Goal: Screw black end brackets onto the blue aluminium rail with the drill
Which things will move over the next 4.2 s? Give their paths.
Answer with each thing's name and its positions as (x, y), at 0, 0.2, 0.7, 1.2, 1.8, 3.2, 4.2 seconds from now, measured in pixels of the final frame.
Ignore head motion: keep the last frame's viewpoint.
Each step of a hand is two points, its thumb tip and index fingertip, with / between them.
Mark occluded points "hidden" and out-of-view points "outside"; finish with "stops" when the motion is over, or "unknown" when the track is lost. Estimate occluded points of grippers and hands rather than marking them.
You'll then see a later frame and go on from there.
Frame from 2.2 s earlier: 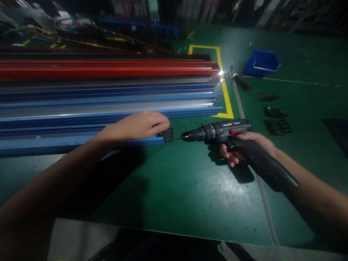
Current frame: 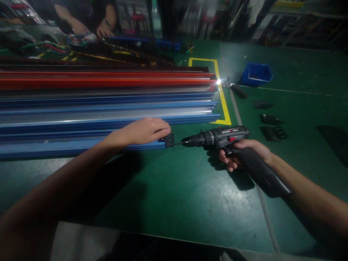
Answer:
left hand: (170, 133)/(168, 137) (170, 133)/(168, 137) (170, 132)/(168, 137) (171, 132)/(168, 137) (170, 132)/(168, 136) (166, 127)/(171, 128) (166, 128)/(170, 130)
right hand: (237, 146)/(222, 154) (236, 146)/(223, 154) (236, 149)/(225, 156) (237, 155)/(225, 160) (235, 155)/(227, 160) (236, 152)/(224, 158) (236, 151)/(224, 157)

